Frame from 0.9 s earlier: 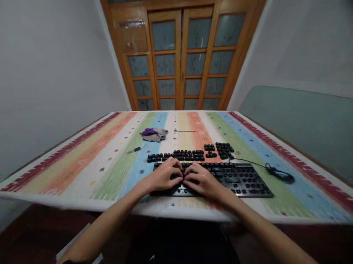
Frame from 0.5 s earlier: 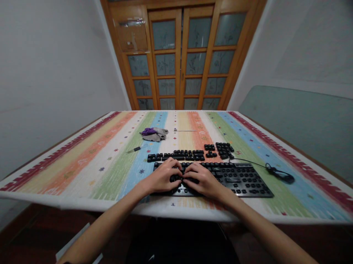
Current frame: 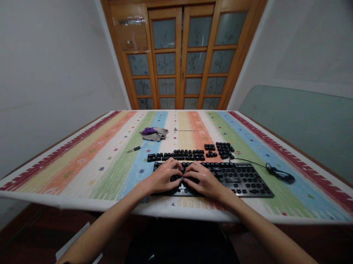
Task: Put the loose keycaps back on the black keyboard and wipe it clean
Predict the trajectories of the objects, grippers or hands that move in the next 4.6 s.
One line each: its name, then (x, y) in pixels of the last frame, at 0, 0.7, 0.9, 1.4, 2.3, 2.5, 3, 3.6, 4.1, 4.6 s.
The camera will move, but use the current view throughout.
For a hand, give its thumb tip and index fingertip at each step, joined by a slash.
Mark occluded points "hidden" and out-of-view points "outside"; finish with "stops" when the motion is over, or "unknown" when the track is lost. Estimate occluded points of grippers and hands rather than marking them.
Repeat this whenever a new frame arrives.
black keycap: hidden hidden hidden hidden hidden hidden (176, 150) (183, 159) (186, 173) (185, 174)
right hand: (185, 179)/(182, 180) (185, 179)/(182, 181) (185, 179)/(182, 180) (184, 180)/(185, 183) (182, 159)/(181, 161) (177, 150)/(176, 151) (174, 151)/(175, 153) (183, 159)/(183, 162) (189, 179)/(186, 178) (189, 181)/(182, 176)

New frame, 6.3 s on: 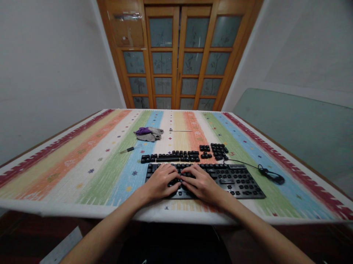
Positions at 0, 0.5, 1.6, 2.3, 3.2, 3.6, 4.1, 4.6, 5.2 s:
black keycap: hidden hidden hidden (177, 149) (185, 178) (186, 178) (187, 179) (187, 178) hidden
right hand: (184, 182)/(177, 179) (185, 184)/(182, 184) (176, 152)/(175, 153) (175, 148)/(175, 148) (186, 181)/(185, 182) (189, 184)/(183, 181) (189, 184)/(187, 187) stops

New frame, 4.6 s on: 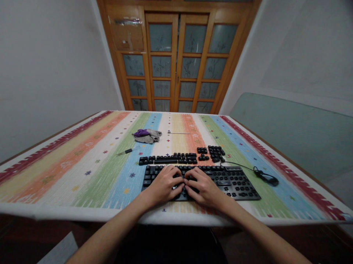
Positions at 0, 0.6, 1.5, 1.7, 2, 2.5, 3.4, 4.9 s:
black keycap: hidden hidden hidden hidden (175, 153) (188, 164) (188, 179) (188, 180)
right hand: (186, 187)/(183, 188) (185, 188)/(182, 189) (176, 151)/(175, 153) (175, 151)/(175, 153) (174, 151)/(175, 153) (187, 165)/(188, 167) (190, 181)/(186, 184) (190, 188)/(184, 185)

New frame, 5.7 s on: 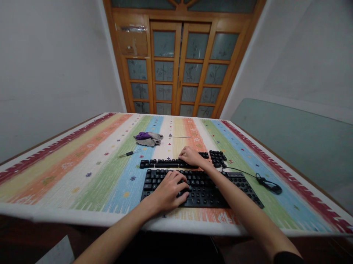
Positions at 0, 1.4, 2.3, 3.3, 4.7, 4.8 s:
black keycap: (180, 158) (193, 184) (193, 184) hidden hidden hidden
left hand: (188, 194)/(189, 191) (193, 191)/(193, 188) (192, 189)/(194, 188) (194, 192)/(193, 193) (191, 184)/(192, 182) (191, 184)/(193, 180)
right hand: (179, 156)/(179, 159) (196, 188)/(190, 185) (197, 189)/(189, 184) (194, 199)/(190, 182) (184, 156)/(185, 158) (186, 158)/(186, 160)

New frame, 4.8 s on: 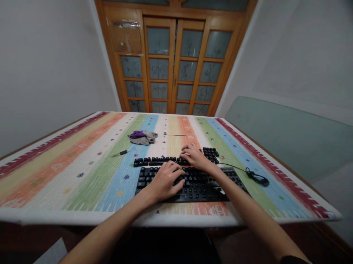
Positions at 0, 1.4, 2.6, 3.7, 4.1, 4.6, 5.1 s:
black keycap: (181, 155) (191, 180) (194, 182) hidden hidden hidden hidden
black keycap: hidden hidden hidden (182, 155) (190, 154) (197, 177) (197, 180)
left hand: (184, 180)/(186, 177) (191, 185)/(191, 185) (193, 188)/(191, 188) (192, 188)/(194, 187) (192, 187)/(194, 187) (198, 184)/(196, 181) (197, 185)/(196, 183)
right hand: (180, 155)/(180, 157) (196, 185)/(190, 183) (195, 191)/(188, 186) (180, 154)/(181, 156) (189, 153)/(189, 156) (199, 176)/(198, 181) (199, 184)/(194, 182)

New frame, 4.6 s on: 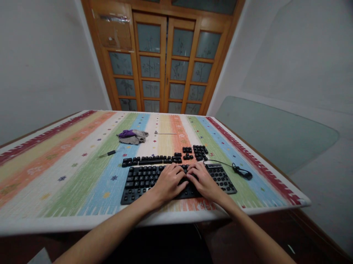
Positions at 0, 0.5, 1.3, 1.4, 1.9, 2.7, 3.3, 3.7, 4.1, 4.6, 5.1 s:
wide black keycap: hidden hidden hidden hidden hidden (183, 153) (187, 151) (194, 173) (192, 179) stops
right hand: (188, 173)/(187, 178) (189, 181)/(184, 179) (190, 181)/(184, 180) (189, 181)/(184, 180) (190, 186)/(185, 184) (184, 154)/(179, 153) (187, 153)/(183, 152) (201, 176)/(196, 175) (199, 182)/(192, 180) stops

